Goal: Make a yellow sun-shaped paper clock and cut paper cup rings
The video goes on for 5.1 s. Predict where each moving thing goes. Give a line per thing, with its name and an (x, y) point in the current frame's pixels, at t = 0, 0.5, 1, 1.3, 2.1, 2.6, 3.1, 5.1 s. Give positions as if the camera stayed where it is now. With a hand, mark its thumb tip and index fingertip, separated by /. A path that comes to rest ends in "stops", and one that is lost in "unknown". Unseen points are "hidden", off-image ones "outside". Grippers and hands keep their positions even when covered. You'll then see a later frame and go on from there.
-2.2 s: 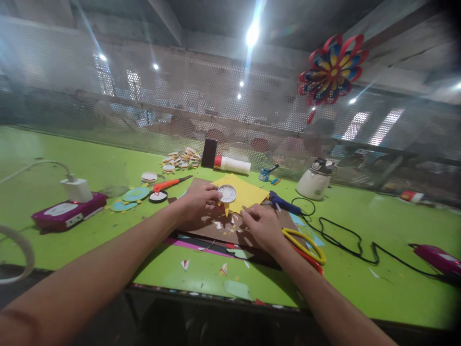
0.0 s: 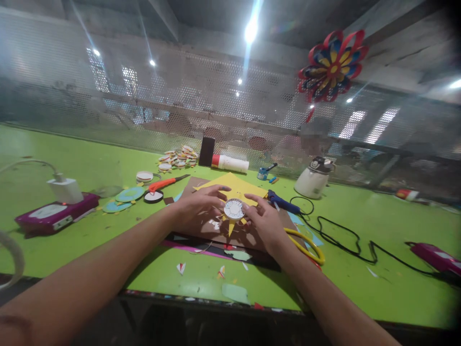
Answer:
white paper disc with yellow points: (233, 210) (234, 209) (233, 211) (234, 210) (233, 209) (232, 204) (230, 199) (226, 196)
left hand: (226, 206)/(232, 192) (233, 221)/(237, 195) (234, 223)/(237, 203) (232, 221)/(237, 204) (228, 220)/(239, 206) (230, 215)/(237, 201) (229, 208)/(234, 196) (230, 204)/(231, 195)
right hand: (242, 203)/(244, 196) (242, 204)/(243, 197) (242, 205)/(242, 197) (241, 205)/(242, 197) (241, 203)/(241, 199) (243, 201)/(243, 199) (249, 196)/(249, 198) unknown

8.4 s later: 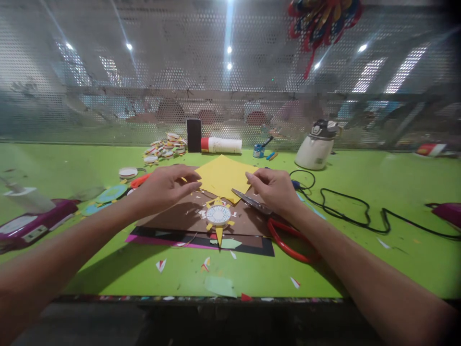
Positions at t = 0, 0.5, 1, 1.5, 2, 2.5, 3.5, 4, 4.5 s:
left hand: (201, 185)/(201, 184) (208, 210)/(214, 190) (210, 223)/(217, 185) (212, 225)/(219, 187) (208, 208)/(214, 181) (210, 213)/(216, 189) (214, 224)/(220, 193) stops
right hand: (246, 175)/(251, 188) (250, 174)/(249, 169) (247, 180)/(245, 172) (239, 187)/(236, 182) (242, 187)/(239, 182) (242, 186)/(239, 182) stops

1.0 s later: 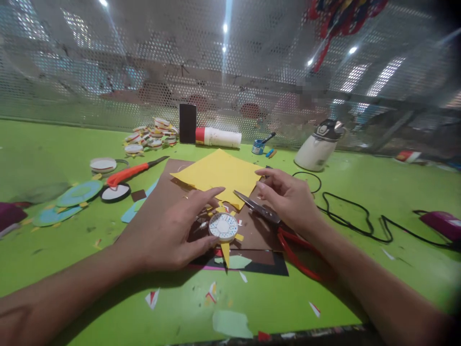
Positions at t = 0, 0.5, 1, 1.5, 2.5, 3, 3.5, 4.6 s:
left hand: (215, 238)/(224, 192) (218, 240)/(225, 193) (213, 221)/(219, 186) (216, 227)/(221, 195) (221, 240)/(225, 200) stops
right hand: (258, 185)/(254, 175) (250, 195)/(245, 187) (252, 193)/(248, 186) (253, 193)/(247, 187) (252, 194)/(246, 190) (252, 195)/(246, 191) (252, 195)/(246, 190) (258, 189)/(250, 183)

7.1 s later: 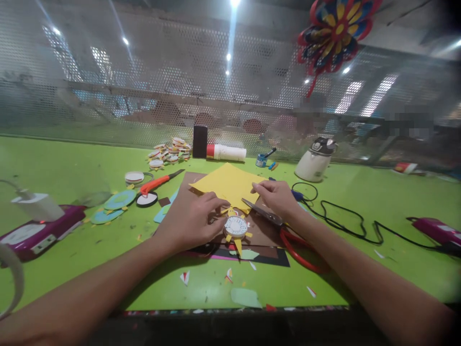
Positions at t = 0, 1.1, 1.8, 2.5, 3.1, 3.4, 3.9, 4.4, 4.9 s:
blue and black pen: (269, 154) (269, 154) (269, 154) (271, 149) (288, 139) (295, 160) (271, 201) (263, 209) (264, 210)
left hand: (224, 218)/(229, 208) (228, 217)/(233, 209) (223, 229)/(231, 207) (222, 239)/(232, 210) (230, 228)/(233, 205) (237, 232)/(235, 204) (239, 235)/(237, 203) (237, 238)/(240, 206) (237, 236)/(241, 208)
right hand: (253, 184)/(253, 195) (268, 175)/(267, 187) unknown

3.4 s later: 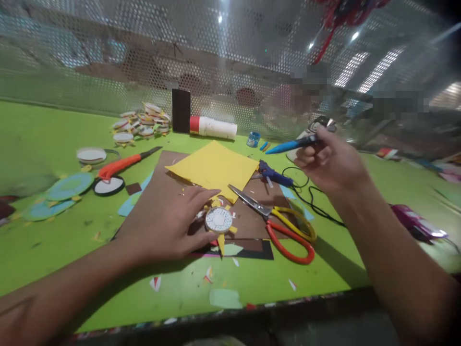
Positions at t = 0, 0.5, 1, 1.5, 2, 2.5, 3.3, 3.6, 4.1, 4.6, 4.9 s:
blue and black pen: (295, 144) (260, 198) (249, 202) (249, 203) (250, 204) (251, 204) (253, 205) (254, 206) (253, 205) stops
left hand: (218, 230)/(219, 194) (222, 234)/(221, 194) (219, 235)/(224, 197) (220, 232)/(225, 199) (219, 229)/(226, 198) (219, 229)/(226, 199) (219, 230)/(225, 199) (221, 229)/(227, 199) (221, 228)/(228, 203) stops
right hand: (315, 127)/(316, 140) (271, 183)/(279, 197) (258, 195)/(255, 198) (257, 199)/(253, 199) (259, 199)/(254, 200) (259, 199)/(255, 200) (260, 198)/(256, 200) (261, 195)/(258, 200) (261, 197)/(257, 200) (257, 201)/(252, 201) (255, 202)/(251, 202)

